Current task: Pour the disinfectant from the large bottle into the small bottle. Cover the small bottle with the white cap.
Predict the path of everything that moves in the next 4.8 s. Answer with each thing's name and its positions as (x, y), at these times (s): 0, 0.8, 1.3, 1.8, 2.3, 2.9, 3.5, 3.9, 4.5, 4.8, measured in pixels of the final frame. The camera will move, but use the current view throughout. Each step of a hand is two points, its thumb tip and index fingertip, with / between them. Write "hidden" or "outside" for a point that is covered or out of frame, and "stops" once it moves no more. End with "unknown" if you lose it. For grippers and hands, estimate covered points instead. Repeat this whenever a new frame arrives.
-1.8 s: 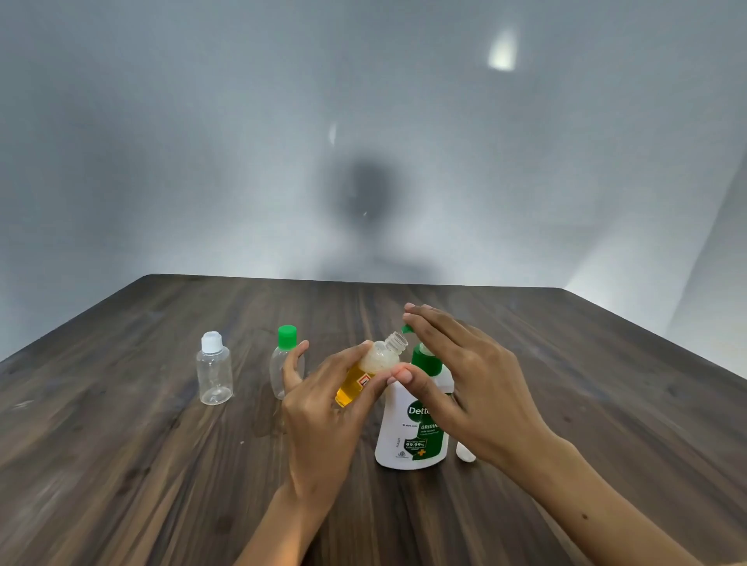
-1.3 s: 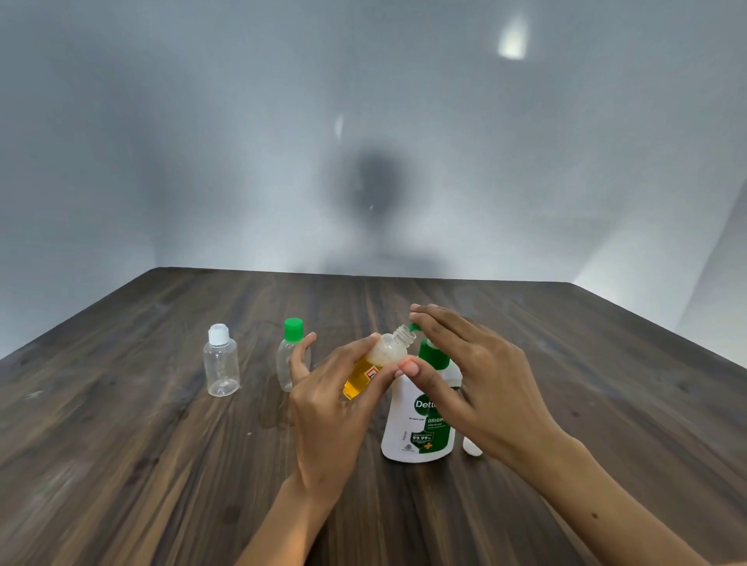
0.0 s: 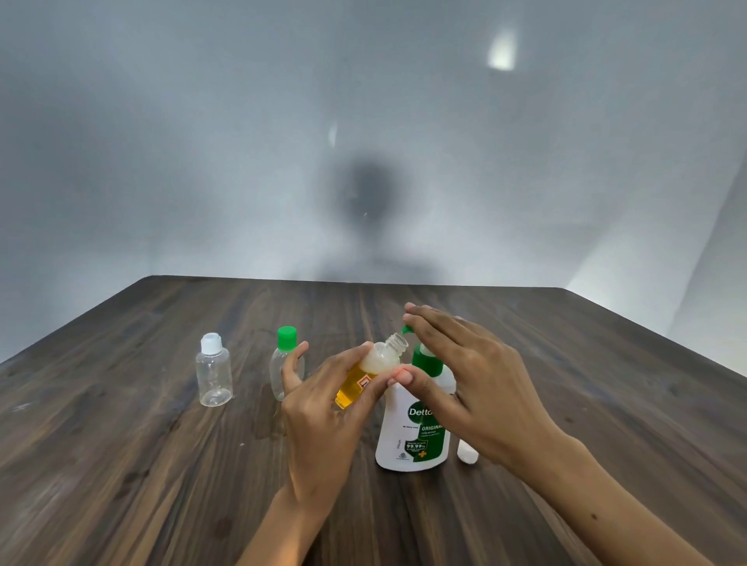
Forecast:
small bottle with orange label: (369, 372) (370, 371) (371, 368) (339, 491) (348, 503) (343, 504) (338, 505) (339, 509) (341, 505) (340, 502)
white cap: (468, 453) (468, 453) (468, 453) (468, 453) (438, 456) (384, 463) (354, 444) (345, 453) stops
left hand: (392, 372)/(368, 349) (390, 370)/(370, 347) (394, 370)/(370, 341) (356, 479)/(329, 436) (366, 503)/(341, 459) (366, 501)/(335, 466) (369, 502)/(339, 467) (369, 504)/(344, 466) (363, 499)/(340, 468) (362, 496)/(338, 463)
right hand: (395, 358)/(402, 319) (390, 366)/(398, 325) (444, 365)/(444, 311) (468, 479)/(460, 445) (459, 501)/(446, 470) (386, 474)/(381, 439) (355, 465)/(360, 431) (321, 471)/(350, 444) (341, 470)/(331, 437) (339, 473)/(335, 436)

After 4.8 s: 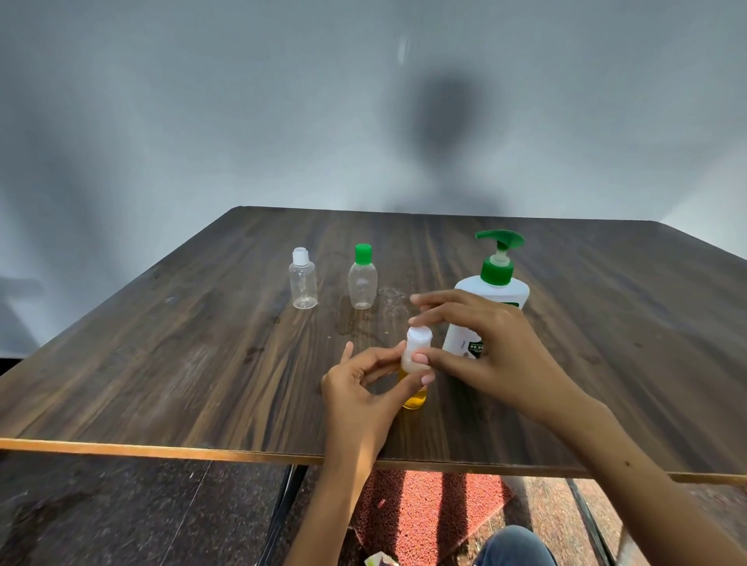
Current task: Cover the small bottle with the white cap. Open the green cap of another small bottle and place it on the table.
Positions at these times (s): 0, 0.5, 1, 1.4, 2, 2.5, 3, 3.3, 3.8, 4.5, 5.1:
small bottle with orange label: (414, 373) (415, 373) (416, 373) (415, 373) (417, 374) (416, 372) (403, 295) stops
white cap: (419, 337) (417, 343) (422, 337) (419, 339) (420, 340) (420, 340) (405, 268) stops
small clear oval bottle: (363, 286) (363, 286) (363, 286) (363, 286) (363, 286) (363, 286) (363, 286) (363, 286) (363, 286) (361, 307) (412, 372)
green cap: (363, 253) (363, 253) (363, 253) (363, 253) (363, 253) (363, 253) (363, 253) (363, 253) (363, 253) (360, 272) (419, 327)
left hand: (432, 373)/(412, 348) (433, 372)/(415, 346) (427, 377)/(410, 348) (429, 376)/(411, 348) (432, 377)/(412, 344) (432, 373)/(412, 344) (411, 294)/(395, 274) (413, 288)/(398, 267) (386, 282)/(366, 271) (368, 310)/(360, 296) (424, 378)/(416, 349)
right hand: (416, 348)/(411, 323) (424, 345)/(404, 326) (410, 352)/(412, 328) (410, 357)/(403, 326) (417, 349)/(409, 329) (423, 354)/(412, 328) (446, 364)/(437, 358) (444, 362)/(436, 357) (446, 367)/(435, 355) (435, 356)/(425, 351) (408, 336)/(404, 313)

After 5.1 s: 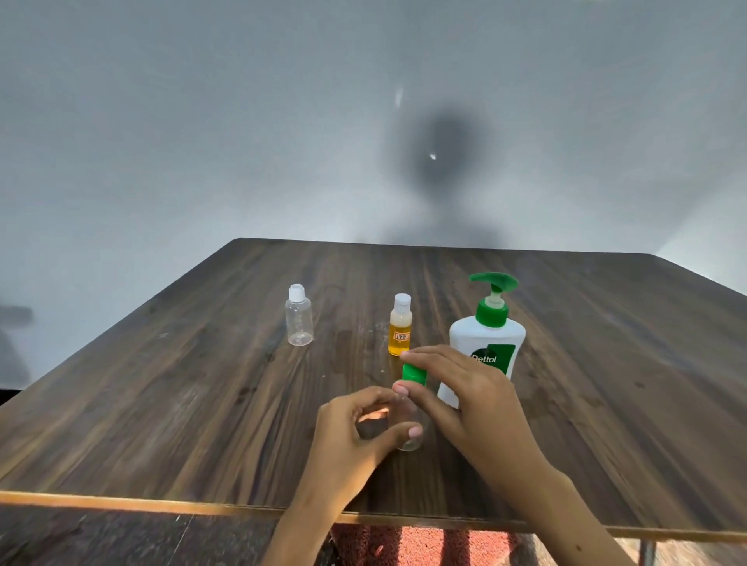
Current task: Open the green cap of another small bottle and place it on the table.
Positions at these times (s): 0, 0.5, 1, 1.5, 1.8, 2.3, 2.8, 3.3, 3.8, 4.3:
small clear oval bottle: (407, 419) (406, 421) (406, 427) (408, 424) (406, 424) (408, 426) (408, 426) (414, 419) (426, 424) (432, 426)
green cap: (414, 372) (415, 374) (416, 383) (415, 377) (414, 375) (414, 378) (415, 380) (432, 361) (553, 403) (543, 419)
right hand: (402, 383)/(399, 358) (402, 385)/(392, 362) (413, 390)/(390, 362) (405, 391)/(393, 358) (406, 392)/(385, 353) (412, 387)/(395, 364) (410, 390)/(386, 371) (424, 374)/(423, 352) (533, 410)/(550, 401) (525, 418)/(548, 398)

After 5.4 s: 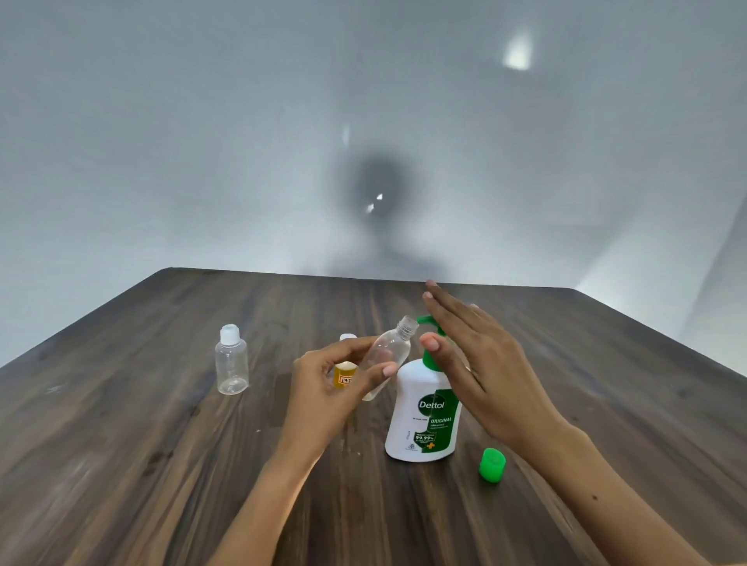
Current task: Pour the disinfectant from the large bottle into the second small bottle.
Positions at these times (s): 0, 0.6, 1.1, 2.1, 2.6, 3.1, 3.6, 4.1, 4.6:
right hand: (428, 334)/(419, 290) (419, 332)/(415, 302) (418, 329)/(414, 306) (413, 337)/(412, 315) (415, 336)/(413, 312) (410, 337)/(414, 307) (403, 347)/(416, 312) (407, 340)/(418, 312) (404, 339)/(417, 317)

